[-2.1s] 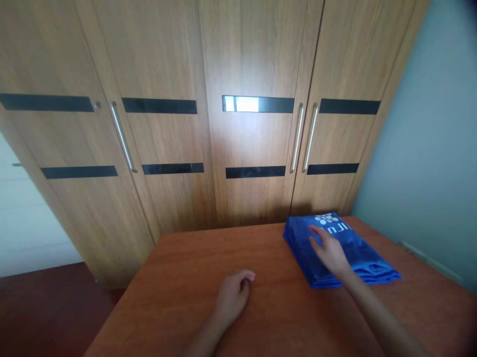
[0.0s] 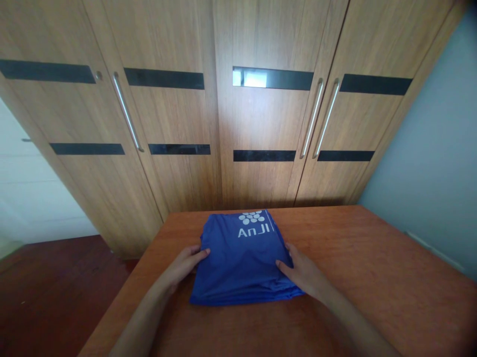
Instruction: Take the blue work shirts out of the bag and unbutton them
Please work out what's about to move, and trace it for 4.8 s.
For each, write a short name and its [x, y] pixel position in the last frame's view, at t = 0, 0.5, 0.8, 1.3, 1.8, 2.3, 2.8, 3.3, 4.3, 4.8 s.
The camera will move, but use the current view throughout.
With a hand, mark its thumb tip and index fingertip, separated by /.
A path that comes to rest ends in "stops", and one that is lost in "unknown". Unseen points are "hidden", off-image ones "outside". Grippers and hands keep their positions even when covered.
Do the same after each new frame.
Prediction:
blue work shirt with reflective stripes: [242, 257] [239, 258] [238, 260] [247, 255] [258, 255] [259, 257] [256, 257] [271, 247] [277, 258] [287, 280]
left hand: [212, 248]/[215, 255] [210, 243]/[208, 239] [214, 244]/[212, 230] [259, 279]/[262, 246] [251, 246]/[255, 235] [256, 276]/[252, 242] [250, 249]/[255, 245] [248, 263]/[255, 245] [229, 257]/[237, 250] [233, 250]/[239, 252]
right hand: [278, 260]/[281, 246] [264, 254]/[256, 250] [267, 258]/[257, 254] [264, 252]/[260, 252] [277, 243]/[273, 242] [286, 238]/[279, 240] [279, 245]/[269, 250] [310, 226]/[303, 221] [329, 268]/[309, 256] [337, 238]/[322, 238]

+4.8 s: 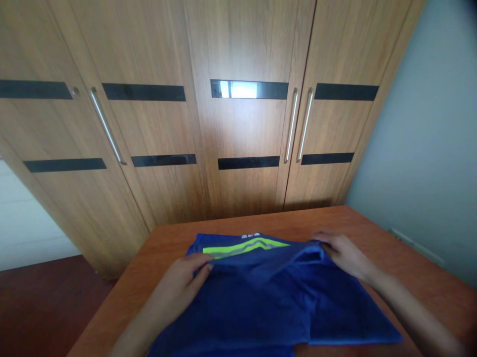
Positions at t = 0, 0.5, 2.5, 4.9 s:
blue work shirt with reflective stripes: [265, 293] [264, 270] [252, 276] [261, 290]
left hand: [212, 264]/[220, 265] [222, 215]/[222, 203] [181, 226]/[181, 221] outside
right hand: [319, 243]/[306, 243] [297, 210]/[293, 202] [276, 261]/[272, 242] [297, 273]/[297, 279]

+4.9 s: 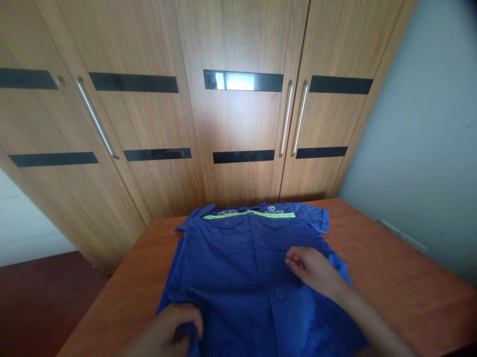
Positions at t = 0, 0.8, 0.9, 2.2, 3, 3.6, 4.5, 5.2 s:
blue work shirt with reflective stripes: [253, 278] [245, 270] stops
left hand: [183, 345]/[203, 341] [170, 307]/[183, 311] [170, 305]/[184, 308] unknown
right hand: [289, 261]/[289, 267] [256, 204]/[252, 196] [254, 207]/[251, 198] [261, 293]/[249, 292] [258, 292]/[248, 290] [258, 287]/[255, 301] [255, 290]/[252, 297] [305, 245]/[300, 245]

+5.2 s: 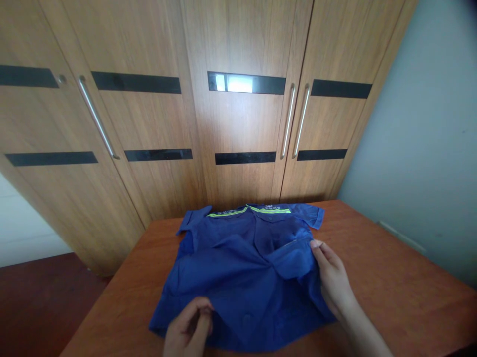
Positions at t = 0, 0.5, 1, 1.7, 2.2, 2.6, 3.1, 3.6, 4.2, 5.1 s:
right hand: [309, 247]/[304, 247] [272, 282]/[259, 271] [273, 277]/[266, 276] [265, 268]/[257, 263] [273, 262]/[266, 257] [308, 248]/[303, 243] [263, 263]/[254, 248] [259, 266]/[254, 270] [272, 246]/[264, 240] [289, 277]/[267, 265]

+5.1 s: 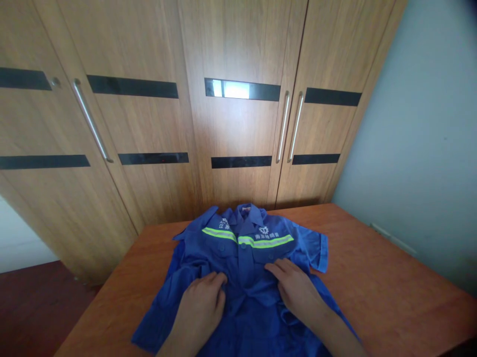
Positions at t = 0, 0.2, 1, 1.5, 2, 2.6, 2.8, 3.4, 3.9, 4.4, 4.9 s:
left hand: [217, 289]/[228, 286] [227, 289]/[237, 286] [238, 279]/[245, 278] [233, 276]/[246, 268] [233, 277]/[245, 266] [220, 262]/[225, 254] [199, 255]/[203, 253] [234, 273]/[238, 263] [233, 272]/[243, 274] [231, 270]/[240, 264] [183, 259]/[178, 248]
right hand: [285, 281]/[264, 269] [268, 292]/[250, 276] [255, 278]/[244, 274] [250, 277]/[241, 276] [249, 277]/[240, 269] [272, 253]/[266, 247] [298, 245]/[293, 241] [254, 265]/[247, 262] [249, 269]/[241, 265] [260, 253]/[253, 247] [294, 276]/[297, 264]

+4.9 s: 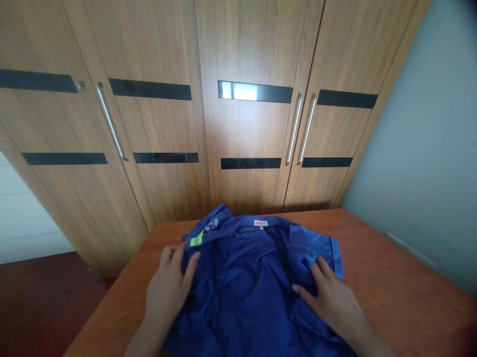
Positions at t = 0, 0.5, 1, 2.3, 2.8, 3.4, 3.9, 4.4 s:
blue work shirt with reflective stripes: [255, 283] [258, 272] [241, 267] [150, 260] [155, 259] [157, 229] [166, 256] [168, 252]
left hand: [194, 256]/[189, 245] [189, 253]/[193, 235] [232, 251]/[215, 215] [184, 244]/[177, 221] [185, 254]/[174, 226] [146, 215]/[152, 214] [172, 231]/[153, 212] [186, 250]/[182, 234]
right hand: [304, 281]/[307, 269] [319, 244]/[319, 247] [236, 241]/[219, 232] [268, 291]/[261, 266] [268, 290]/[261, 266] [268, 289]/[261, 266] [268, 289]/[261, 266] [263, 291]/[258, 267]

